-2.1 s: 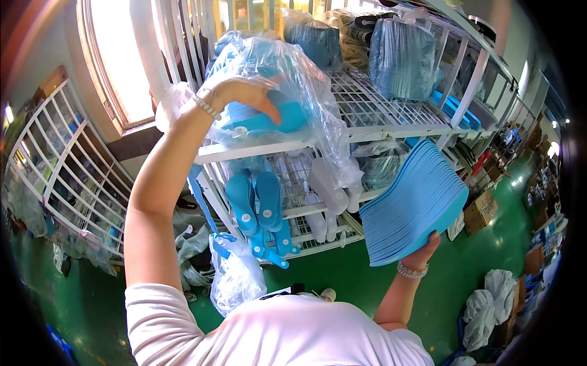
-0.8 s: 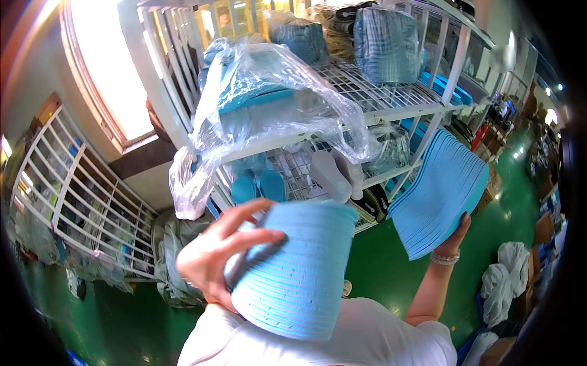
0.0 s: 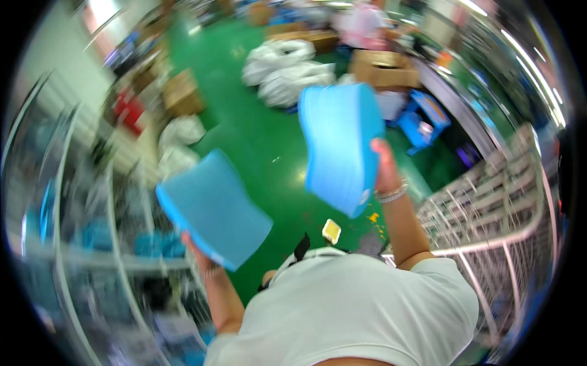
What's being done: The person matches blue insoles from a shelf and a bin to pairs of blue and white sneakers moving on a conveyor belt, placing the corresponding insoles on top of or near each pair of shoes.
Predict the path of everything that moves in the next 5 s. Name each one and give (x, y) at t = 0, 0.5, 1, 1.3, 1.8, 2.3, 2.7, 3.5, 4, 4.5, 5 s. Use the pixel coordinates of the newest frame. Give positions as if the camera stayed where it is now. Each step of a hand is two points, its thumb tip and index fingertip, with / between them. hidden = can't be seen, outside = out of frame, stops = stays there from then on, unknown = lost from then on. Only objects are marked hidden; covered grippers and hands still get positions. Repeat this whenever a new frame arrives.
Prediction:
stack of blue insoles: (341, 148) (436, 164) (471, 159) (480, 119) (491, 120) (477, 122) (475, 123) (481, 121) stops
stack of blue insoles: (215, 210) (319, 110) (440, 99) (445, 92) (472, 80) (479, 97) (476, 103) (481, 100) (480, 102) stops
left hand: (187, 230)/(198, 212) (290, 103)/(303, 109) (424, 95)/(426, 107) (431, 89)/(433, 100) (462, 78)/(462, 86) (475, 97)/(470, 105) (472, 106)/(467, 110) (479, 100)/(478, 107) (478, 101)/(476, 109) (479, 102)/(477, 111) (473, 105)/(474, 115)
right hand: (372, 141)/(350, 135) (454, 167)/(443, 169) (481, 159)/(475, 163) (489, 120)/(484, 124) (498, 120)/(493, 122) (483, 119)/(479, 127) (480, 119)/(478, 128) (486, 118)/(483, 127) (487, 116)/(482, 124) (488, 114)/(483, 120) (486, 120)/(482, 122)

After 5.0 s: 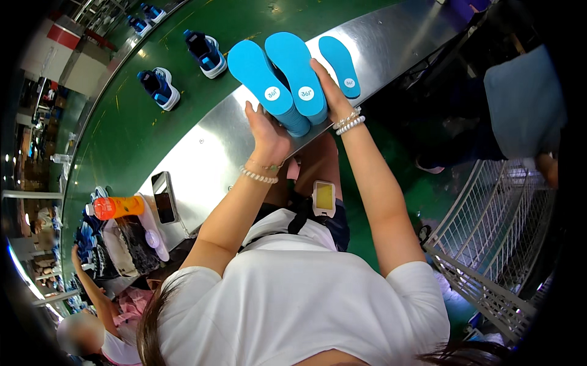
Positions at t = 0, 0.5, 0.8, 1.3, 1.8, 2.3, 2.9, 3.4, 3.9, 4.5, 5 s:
stack of blue insoles: (296, 76) (306, 70) (323, 72) stops
stack of blue insoles: (267, 88) (284, 88) stops
blue and white sneaker: (160, 89) (160, 89) (159, 93) (196, 78) (203, 93) (199, 95) (190, 94) (191, 99) (181, 108) (195, 104) (158, 121)
blue and white sneaker: (205, 53) (205, 53) (205, 53) (211, 60) (199, 79) (199, 79) (199, 79) (199, 79) (199, 79) (199, 79) (192, 91)
single blue insole: hidden hidden hidden (279, 75) (210, 85) hidden hidden hidden hidden hidden hidden
left hand: (247, 101)/(273, 94) (192, 105)/(174, 94) (170, 98)/(164, 72) (224, 72)/(219, 68) (202, 80)/(192, 74) (191, 82)/(194, 84) (181, 87)/(189, 85) (205, 99)/(203, 98) (192, 110)/(189, 111) (201, 108)/(201, 108) (214, 105)/(205, 99)
right hand: (313, 60)/(299, 66) (336, 63)/(325, 62) (276, 78)/(286, 42) (282, 101)/(288, 65) (223, 92)/(224, 84) (193, 94)/(198, 92) (186, 96)/(191, 94) (202, 118)/(201, 109) (193, 115)/(190, 113) (316, 62)/(329, 34) (314, 82)/(333, 46)

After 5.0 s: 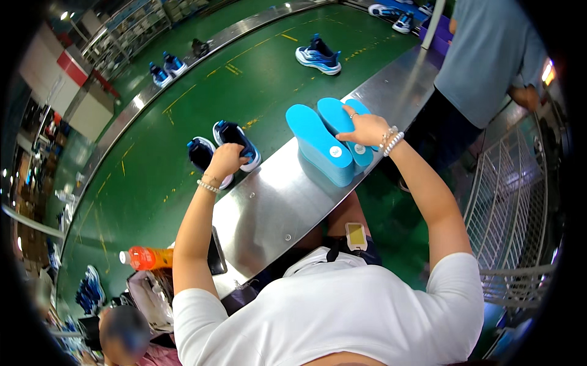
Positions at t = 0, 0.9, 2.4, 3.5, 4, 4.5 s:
blue and white sneaker: (238, 145) (228, 153) (226, 156) (212, 166) stops
blue and white sneaker: (318, 57) (318, 57) (318, 57) (318, 57) (307, 67) (263, 124)
single blue insole: (345, 129) (238, 144) hidden hidden hidden hidden
left hand: (249, 159)/(239, 154) (219, 143)/(215, 145) (228, 163)/(223, 158) (259, 103)/(255, 106) (314, 75)/(308, 79) (268, 141)/(262, 137)
right hand: (341, 138)/(350, 107) (229, 148)/(232, 149) (268, 184)/(265, 186) (291, 211)/(285, 209) (292, 221)/(286, 221) (309, 174)/(304, 154)

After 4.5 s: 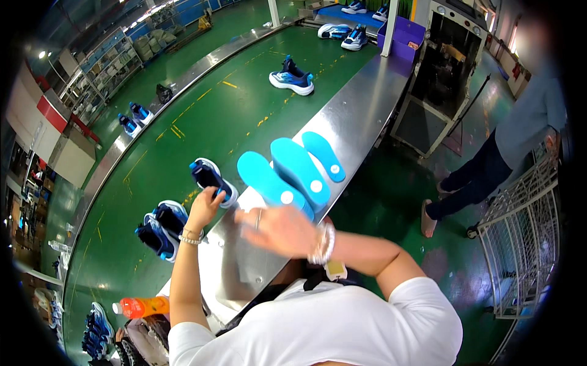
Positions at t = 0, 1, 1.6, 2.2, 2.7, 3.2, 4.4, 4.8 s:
blue and white sneaker: (214, 182) (212, 185) (209, 188) (202, 194) (211, 190) (197, 210) (172, 227) (172, 227)
blue and white sneaker: (291, 78) (291, 78) (291, 78) (291, 78) (288, 79) (283, 89) (192, 204) (192, 204)
single blue insole: (324, 156) (324, 156) (324, 156) (324, 156) (324, 156) (324, 156) (331, 135) (262, 204)
left hand: (223, 195)/(218, 191) (198, 172)/(199, 180) (197, 188)/(200, 183) (190, 185)/(187, 177) (205, 187)/(200, 183) (197, 203)/(193, 201) (220, 222)/(219, 218) (235, 274)/(232, 263)
right hand: (249, 237)/(243, 218) (232, 183)/(232, 178) (200, 190)/(202, 187) (202, 199)/(203, 197) (281, 89)/(281, 87) (287, 96)/(289, 91) (341, 150)/(342, 148) (289, 211)/(286, 200)

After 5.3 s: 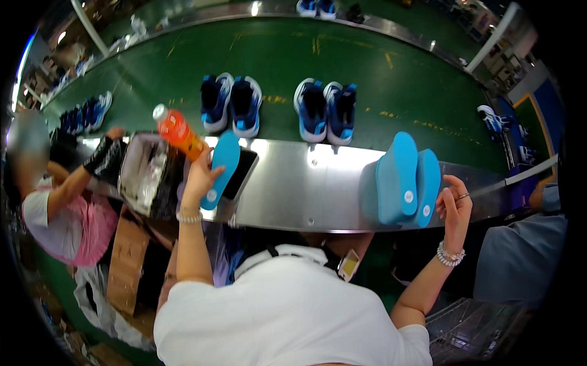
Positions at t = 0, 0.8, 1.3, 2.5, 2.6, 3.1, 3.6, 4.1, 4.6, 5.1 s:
blue and white sneaker: (340, 113) (346, 110) (338, 115) (324, 114) (323, 114) (316, 110) (307, 112) (307, 107) (313, 111) (326, 114)
single blue insole: (220, 169) (234, 157) stops
single blue insole: hidden (435, 185) (387, 141) hidden hidden hidden hidden hidden hidden hidden
left hand: (226, 165)/(219, 149) (358, 134)/(358, 131) (336, 101)/(336, 86) (312, 103)/(320, 92) (312, 102)/(319, 91) (308, 99)/(315, 87) (315, 111)/(310, 109) (305, 108)/(301, 103) (325, 106)/(322, 104) (395, 173)/(399, 172)
right hand: (443, 192)/(445, 179) (430, 199)/(445, 179) (391, 135)/(387, 142) (313, 108)/(315, 112) (312, 106)/(313, 109) (310, 107)/(310, 108) (341, 200)/(338, 195) (335, 197)/(332, 192) (370, 216)/(365, 212) (439, 200)/(430, 187)

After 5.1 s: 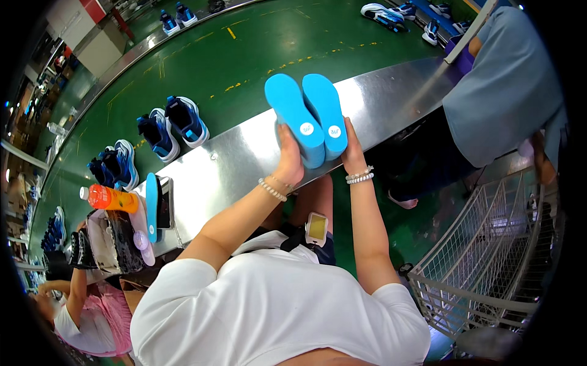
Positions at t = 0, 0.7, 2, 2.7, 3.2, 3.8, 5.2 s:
stack of blue insoles: (326, 114) (377, 98) (385, 95) stops
stack of blue insoles: (295, 119) (352, 99) (358, 102) (362, 103) (361, 103) (353, 100) (326, 104)
left hand: (285, 124)/(296, 119) (322, 96)/(324, 96) (326, 77)/(336, 79) (336, 101)/(338, 86) (336, 100)/(342, 85) (334, 95)/(334, 86) (352, 134)/(352, 127)
right hand: (352, 120)/(338, 113) (404, 116)/(390, 110) (398, 141)/(399, 136) (369, 144)/(384, 138) (370, 145)/(387, 140) (369, 144)/(382, 140) (430, 250)/(428, 251)

